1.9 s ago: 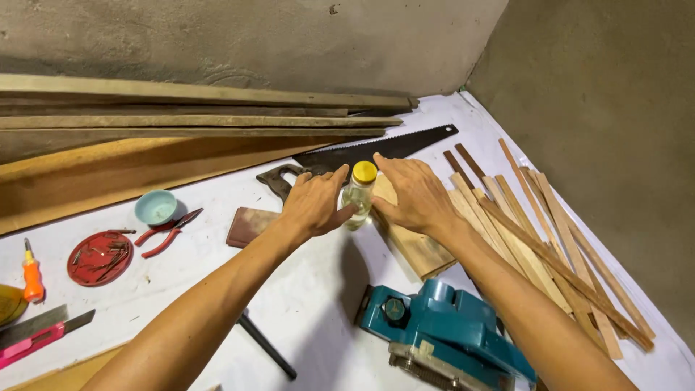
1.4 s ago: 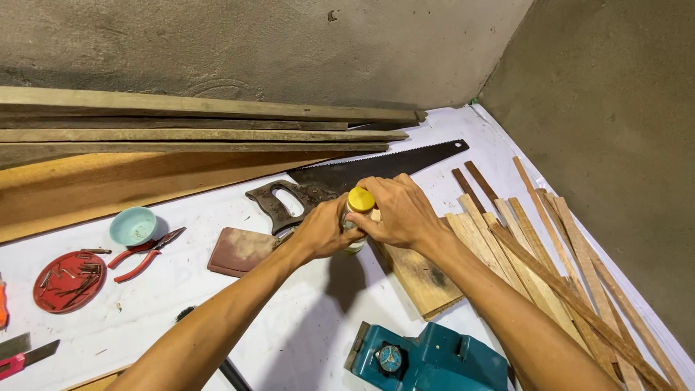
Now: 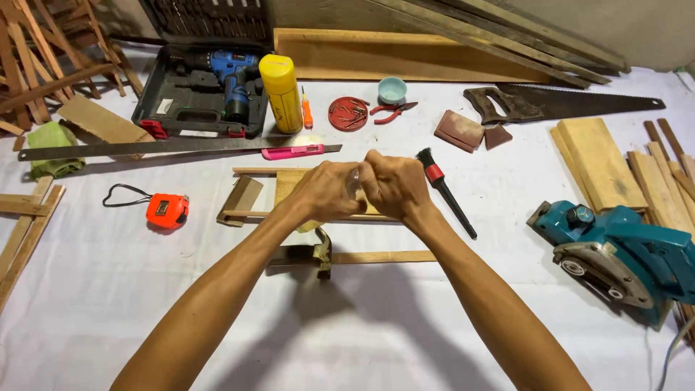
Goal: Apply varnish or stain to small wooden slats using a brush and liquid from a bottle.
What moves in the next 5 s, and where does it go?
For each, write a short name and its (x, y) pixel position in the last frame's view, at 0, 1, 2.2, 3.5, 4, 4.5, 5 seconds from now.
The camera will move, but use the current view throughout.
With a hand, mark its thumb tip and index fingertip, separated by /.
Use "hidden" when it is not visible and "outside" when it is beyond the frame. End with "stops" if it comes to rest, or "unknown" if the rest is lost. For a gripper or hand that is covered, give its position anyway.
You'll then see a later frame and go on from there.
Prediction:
clear bottle of yellowish liquid: (354, 187) (290, 195) (275, 165) (245, 162) (267, 170) (288, 173) (312, 174)
yellow bottle cap: hidden (318, 174) (320, 198) (300, 193) (304, 189) (342, 207) (360, 238)
left hand: (361, 206)/(360, 187) (304, 205)/(326, 177) (291, 190)/(294, 163) (264, 168)/(265, 157) (279, 190)/(275, 160) (293, 190)/(289, 154) (311, 189)/(308, 165)
right hand: (360, 164)/(373, 174) (319, 191)/(294, 165) (310, 212)/(311, 183) (288, 209)/(289, 180) (290, 207)/(291, 177) (327, 221)/(329, 196) (346, 250)/(353, 227)

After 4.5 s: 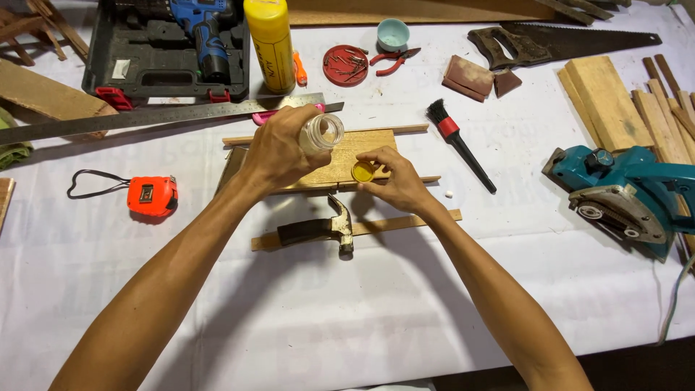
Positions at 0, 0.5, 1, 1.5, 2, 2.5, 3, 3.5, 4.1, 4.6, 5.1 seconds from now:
clear bottle of yellowish liquid: (312, 137) (335, 136) (388, 144) (532, 111) (531, 107) (518, 115) stops
yellow bottle cap: (365, 171) (382, 203) stops
black brush with red collar: (460, 146) (460, 146) (460, 146) (460, 146) (460, 146) (460, 146) (467, 138) (415, 51) (232, 86) (264, 116) (342, 159)
left hand: (329, 157)/(321, 114) (346, 154)/(340, 126) (404, 162)/(400, 138) (585, 121)/(566, 99) (571, 109)/(553, 89) (505, 139)/(521, 90) (473, 121)/(485, 120) (474, 64)/(467, 48) (285, 123)/(281, 100) (317, 135)/(309, 122) (386, 182)/(371, 172)
right hand: (359, 188)/(357, 160) (376, 217)/(380, 192) (399, 197)/(409, 162) (516, 144)/(533, 114) (526, 127)/(535, 107) (516, 142)/(526, 145) (512, 151)/(510, 144) (487, 112)/(498, 80) (306, 144)/(310, 141) (338, 162)/(348, 153) (394, 224)/(402, 184)

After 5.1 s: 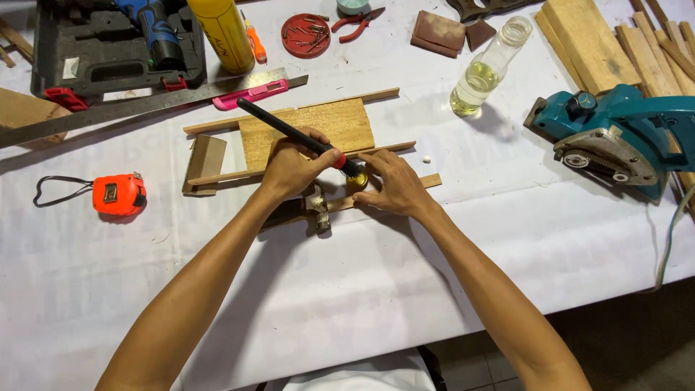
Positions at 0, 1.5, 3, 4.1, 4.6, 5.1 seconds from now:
black brush with red collar: (302, 137) (188, 104) (195, 103) (281, 100) (317, 130) (293, 113)
left hand: (339, 155)/(325, 147) (222, 95)/(223, 98) (229, 97)/(231, 106) (321, 114)/(307, 112) (345, 148)/(334, 147) (328, 127)/(322, 131)
right hand: (357, 198)/(361, 156) (272, 136)/(280, 99) (270, 133)/(266, 100) (367, 145)/(350, 132) (378, 181)/(364, 166) (376, 165)/(358, 147)

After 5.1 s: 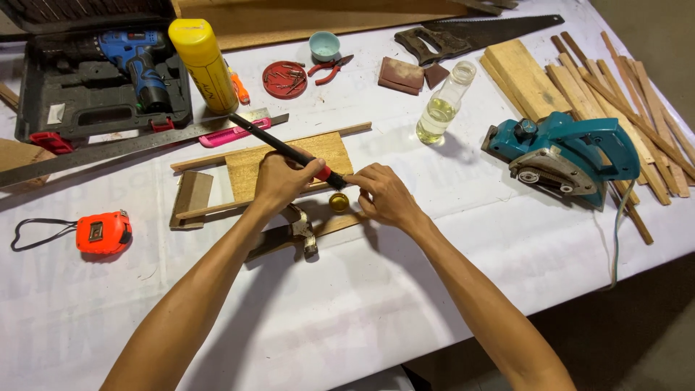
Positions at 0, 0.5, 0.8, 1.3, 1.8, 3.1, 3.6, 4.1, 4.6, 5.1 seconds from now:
black brush with red collar: (289, 151) (212, 150) (203, 139) (173, 146) (186, 144) (160, 153) (213, 161) (207, 155) (213, 152) (212, 150)
left hand: (321, 162)/(314, 166) (242, 141)/(246, 153) (234, 129)/(237, 135) (207, 139)/(204, 141) (216, 127)/(214, 136) (188, 135)/(203, 148) (233, 144)/(244, 153) (228, 137)/(240, 149) (235, 137)/(245, 147) (235, 134)/(244, 146)
right hand: (365, 195)/(347, 179) (304, 173)/(283, 140) (292, 159)/(271, 127) (253, 166)/(239, 137) (259, 157)/(245, 118) (246, 168)/(227, 126) (295, 182)/(291, 144) (297, 176)/(293, 138) (299, 170)/(300, 142) (302, 169)/(299, 142)

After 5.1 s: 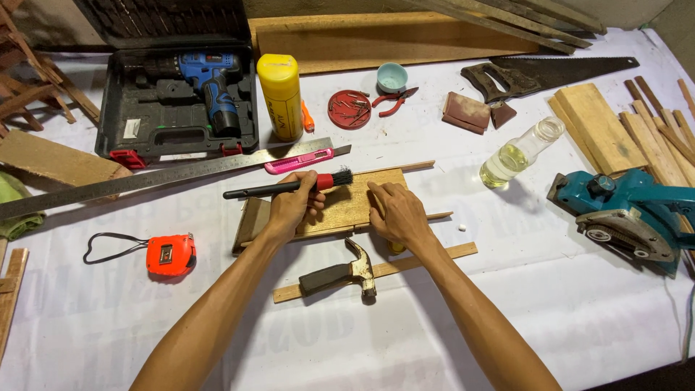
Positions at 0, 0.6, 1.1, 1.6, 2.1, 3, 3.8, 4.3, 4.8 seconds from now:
black brush with red collar: (289, 187) (376, 226) (333, 215) (288, 221) (238, 231) (228, 233) (261, 213) (319, 200) (384, 198)
left hand: (313, 173)/(317, 183) (402, 239)/(390, 233) (356, 205)/(360, 218) (314, 209)/(315, 217) (267, 216)/(271, 222) (256, 217)/(259, 226) (287, 205)/(288, 215) (346, 193)/(347, 206) (387, 204)/(381, 212)
right hand: (375, 211)/(373, 182) (428, 230)/(407, 223) (417, 229)/(394, 203) (368, 233)/(344, 209) (325, 235)/(299, 215) (308, 233)/(286, 220) (336, 229)/(312, 214) (364, 229)/(355, 197) (414, 224)/(414, 207)

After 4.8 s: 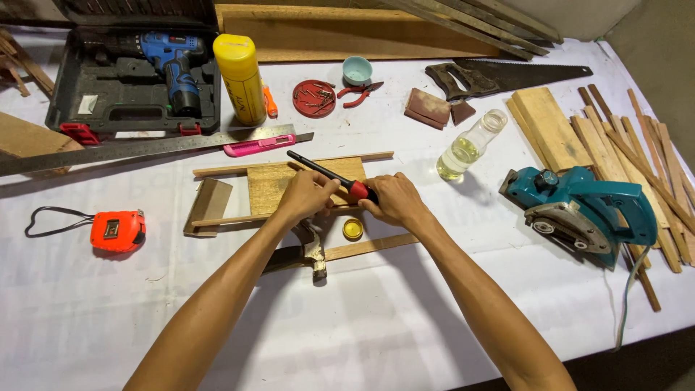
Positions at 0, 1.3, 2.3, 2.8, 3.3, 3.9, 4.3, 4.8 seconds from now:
black brush with red collar: (335, 177) (330, 170) (330, 172) (331, 174) (329, 178) (327, 175) (312, 182) (266, 193)
left hand: (336, 183)/(332, 191) (353, 173)/(350, 183) (353, 173)/(350, 175) (353, 176)/(348, 177) (351, 180)/(349, 182) (351, 180)/(348, 180) (335, 188)/(334, 183) (295, 198)/(296, 196)
right hand: (362, 203)/(364, 188) (362, 208)/(354, 173) (389, 177)/(366, 162) (389, 174)/(368, 163) (393, 199)/(368, 179) (396, 223)/(372, 177) (376, 225)/(355, 188) (352, 225)/(333, 196)

